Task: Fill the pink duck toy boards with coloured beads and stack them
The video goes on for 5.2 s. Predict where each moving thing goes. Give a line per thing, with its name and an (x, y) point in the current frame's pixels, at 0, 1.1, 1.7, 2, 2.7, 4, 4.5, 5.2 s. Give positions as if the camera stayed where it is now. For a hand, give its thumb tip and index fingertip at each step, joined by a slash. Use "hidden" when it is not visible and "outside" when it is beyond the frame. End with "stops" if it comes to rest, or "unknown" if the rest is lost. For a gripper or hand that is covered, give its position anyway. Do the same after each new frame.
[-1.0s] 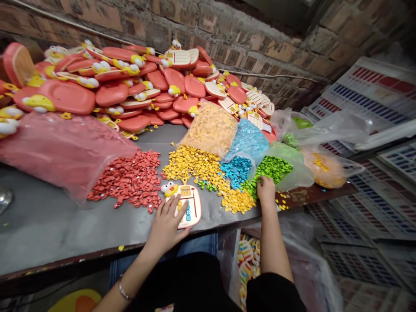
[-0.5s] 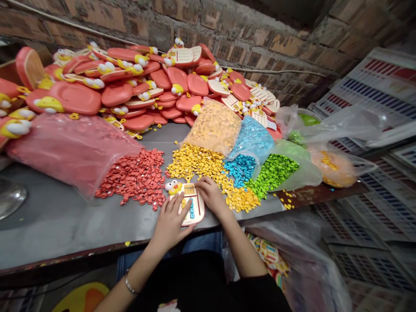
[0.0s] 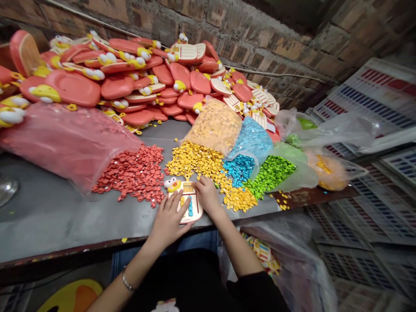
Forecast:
right hand: (195, 186)/(192, 188) (198, 184)/(193, 180) (195, 188)/(191, 190) (202, 187)/(197, 186) (198, 198)/(191, 191) (191, 177)/(190, 180) (190, 176)/(189, 178) (197, 196)/(194, 196)

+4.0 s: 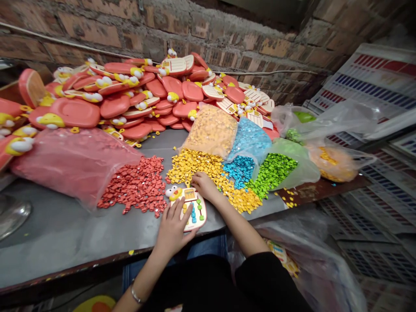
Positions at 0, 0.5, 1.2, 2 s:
right hand: (192, 183)/(191, 186) (191, 182)/(190, 184) (198, 202)/(196, 202) (228, 200)/(225, 202)

